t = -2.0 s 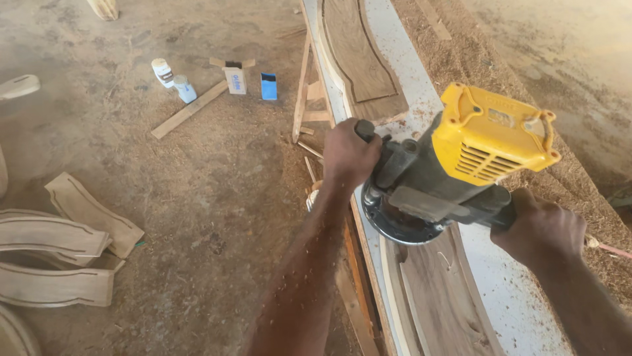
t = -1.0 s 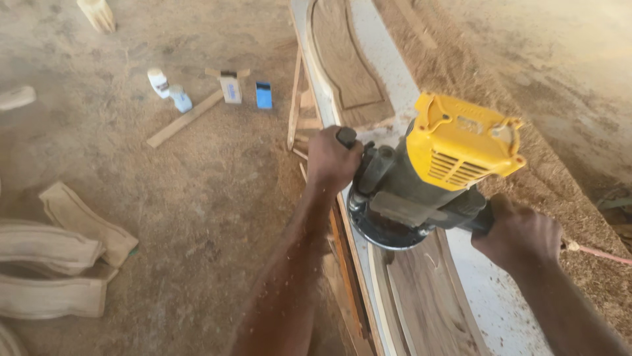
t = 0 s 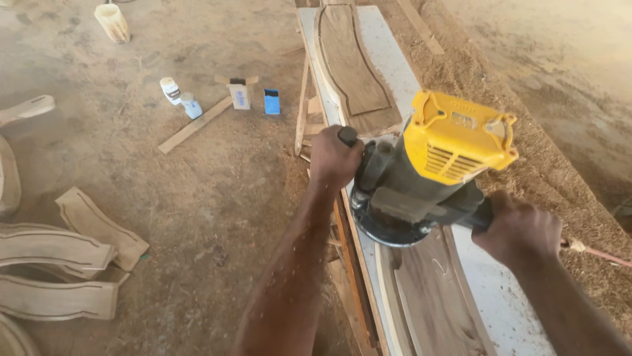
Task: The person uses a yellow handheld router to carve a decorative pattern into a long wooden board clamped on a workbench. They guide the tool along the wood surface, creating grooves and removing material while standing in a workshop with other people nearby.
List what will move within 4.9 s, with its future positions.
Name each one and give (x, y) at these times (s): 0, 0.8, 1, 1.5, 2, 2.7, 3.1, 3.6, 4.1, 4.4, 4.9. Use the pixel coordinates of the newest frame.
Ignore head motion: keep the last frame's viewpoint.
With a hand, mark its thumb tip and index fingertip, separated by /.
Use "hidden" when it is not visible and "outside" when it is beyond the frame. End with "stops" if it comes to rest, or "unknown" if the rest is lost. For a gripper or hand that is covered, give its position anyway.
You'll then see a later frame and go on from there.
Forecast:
yellow and black handheld router: (427, 169) (429, 167) (435, 164) (444, 166) (440, 165) (434, 161) (430, 160) (441, 170) (454, 168) (457, 173) (432, 200)
left hand: (359, 141)/(350, 143) (357, 139)/(351, 143) (363, 136)/(355, 138) (371, 140)/(362, 139) (366, 138)/(358, 141) (361, 134)/(354, 142) (361, 134)/(354, 138) (369, 143)/(363, 145) (385, 139)/(378, 143) (383, 141)/(374, 144) (352, 178)/(348, 183)
right hand: (481, 226)/(498, 214) (483, 215)/(494, 211) (485, 213)/(496, 202) (494, 217)/(505, 205) (489, 220)/(502, 212) (487, 204)/(499, 208) (481, 210)/(495, 203) (493, 223)/(502, 216) (506, 216)/(518, 223) (502, 223)/(521, 221) (492, 231)/(493, 224)

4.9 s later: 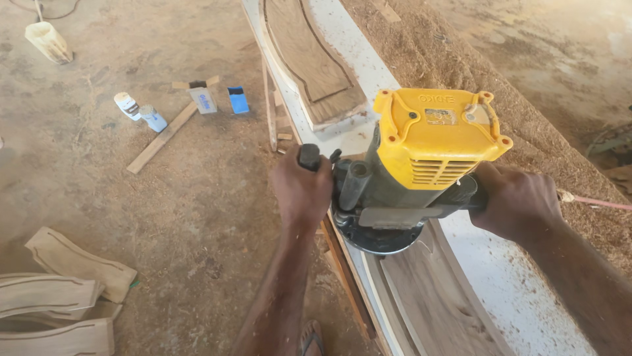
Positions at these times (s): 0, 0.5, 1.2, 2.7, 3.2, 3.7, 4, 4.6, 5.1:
yellow and black handheld router: (410, 170) (406, 189) (413, 206) (409, 196) (398, 191) (370, 194) (349, 195) (344, 190) (344, 184)
left hand: (322, 162)/(319, 168) (310, 183)/(310, 192) (320, 191)/(314, 196) (310, 208)/(309, 219) (305, 209)/(306, 221) (297, 211)/(295, 220) (292, 200)/(286, 214) (298, 196)/(289, 203) (291, 193)/(288, 196)
right hand: (476, 191)/(476, 184) (474, 209)/(476, 197) (489, 253)/(493, 226) (477, 214)/(485, 203) (474, 214)/(480, 204) (459, 216)/(457, 200) (451, 217)/(446, 195) (441, 209)/(440, 187) (440, 205)/(439, 182)

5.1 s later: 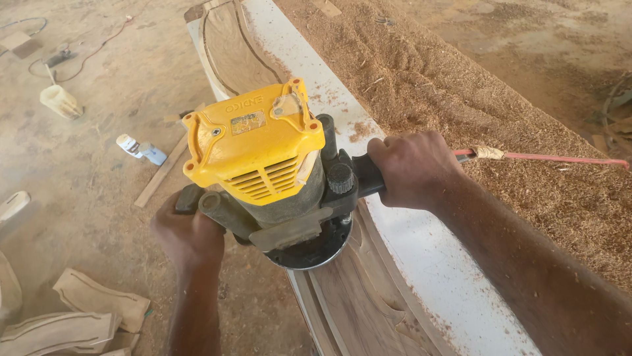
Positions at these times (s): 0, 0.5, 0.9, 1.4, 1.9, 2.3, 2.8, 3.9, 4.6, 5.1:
yellow and black handheld router: (271, 178) (275, 168) (280, 161) (292, 155) (304, 149) (312, 147) (321, 142) (357, 133) (359, 140) (359, 150)
left hand: (209, 195)/(213, 198) (213, 187)/(216, 186) (215, 181)/(216, 175) (222, 169)/(225, 178) (235, 164)/(238, 171) (242, 157)/(242, 162) (249, 153)/(249, 158) (270, 148)/(270, 159) (268, 155)/(268, 166) (268, 168)/(270, 175)
right hand: (390, 186)/(385, 161) (395, 178)/(387, 156) (395, 171)/(387, 150) (397, 166)/(391, 147) (404, 160)/(397, 141) (408, 153)/(402, 138) (409, 146)/(404, 132) (438, 138)/(436, 129) (443, 145)/(438, 133) (441, 151)/(435, 139)

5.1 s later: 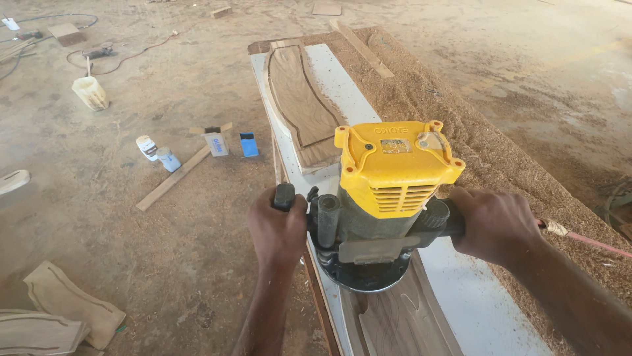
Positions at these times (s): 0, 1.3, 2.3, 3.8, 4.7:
yellow and black handheld router: (385, 204) (386, 254) (374, 252) (294, 242) (281, 231)
left hand: (297, 200)/(297, 207) (279, 251)/(279, 258) (267, 263)/(269, 265) (232, 251)/(225, 259) (224, 242)/(215, 240)
right hand: (461, 223)/(456, 209) (476, 267)/(477, 257) (475, 260)/(465, 256) (418, 265)/(414, 246) (403, 248)/(403, 233)

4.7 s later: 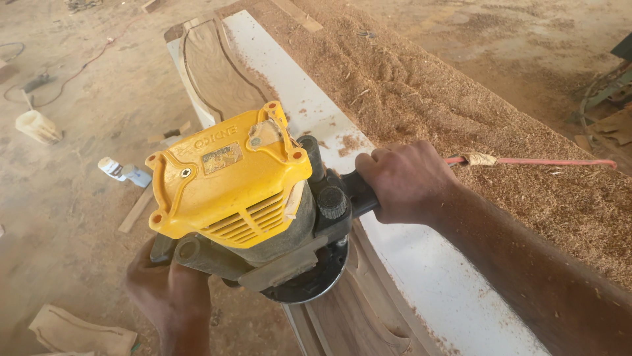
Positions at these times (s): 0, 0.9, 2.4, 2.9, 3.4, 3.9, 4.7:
yellow and black handheld router: (252, 206) (266, 195) (294, 176) (299, 172) (308, 168) (319, 160) (338, 150)
left hand: (194, 230)/(189, 231) (204, 219)/(202, 217) (220, 194)/(221, 199) (229, 187)/(227, 190) (238, 180)/(235, 183) (251, 170)/(247, 171) (271, 156)/(271, 164)
right hand: (380, 194)/(377, 178) (383, 183)/(379, 167) (391, 173)/(385, 156) (393, 170)/(389, 151) (398, 164)/(388, 146) (404, 155)/(394, 142) (417, 144)/(406, 136)

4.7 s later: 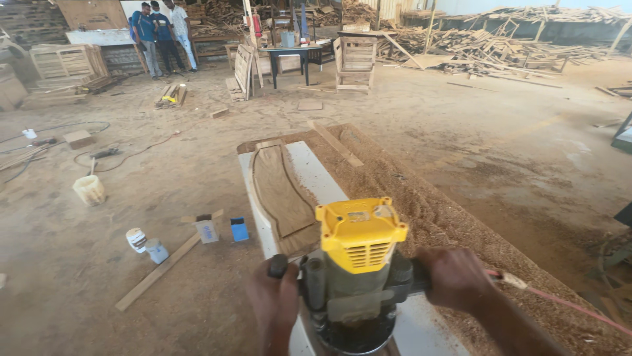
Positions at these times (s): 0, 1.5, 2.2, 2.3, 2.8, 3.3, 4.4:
yellow and black handheld router: (357, 271) (364, 287) (372, 293) (372, 291) (378, 290) (387, 286) (390, 278)
left hand: (293, 267)/(291, 274) (278, 295)/(279, 301) (281, 303)/(282, 310) (278, 304)/(280, 313) (280, 313)/(281, 323) (285, 327)/(287, 343) (294, 322)/(292, 338)
right hand: (435, 279)/(424, 269) (447, 305)/(445, 291) (452, 305)/(451, 290) (453, 304)/(450, 290) (467, 304)/(477, 308) (434, 275)/(415, 255) (428, 273)/(406, 246)

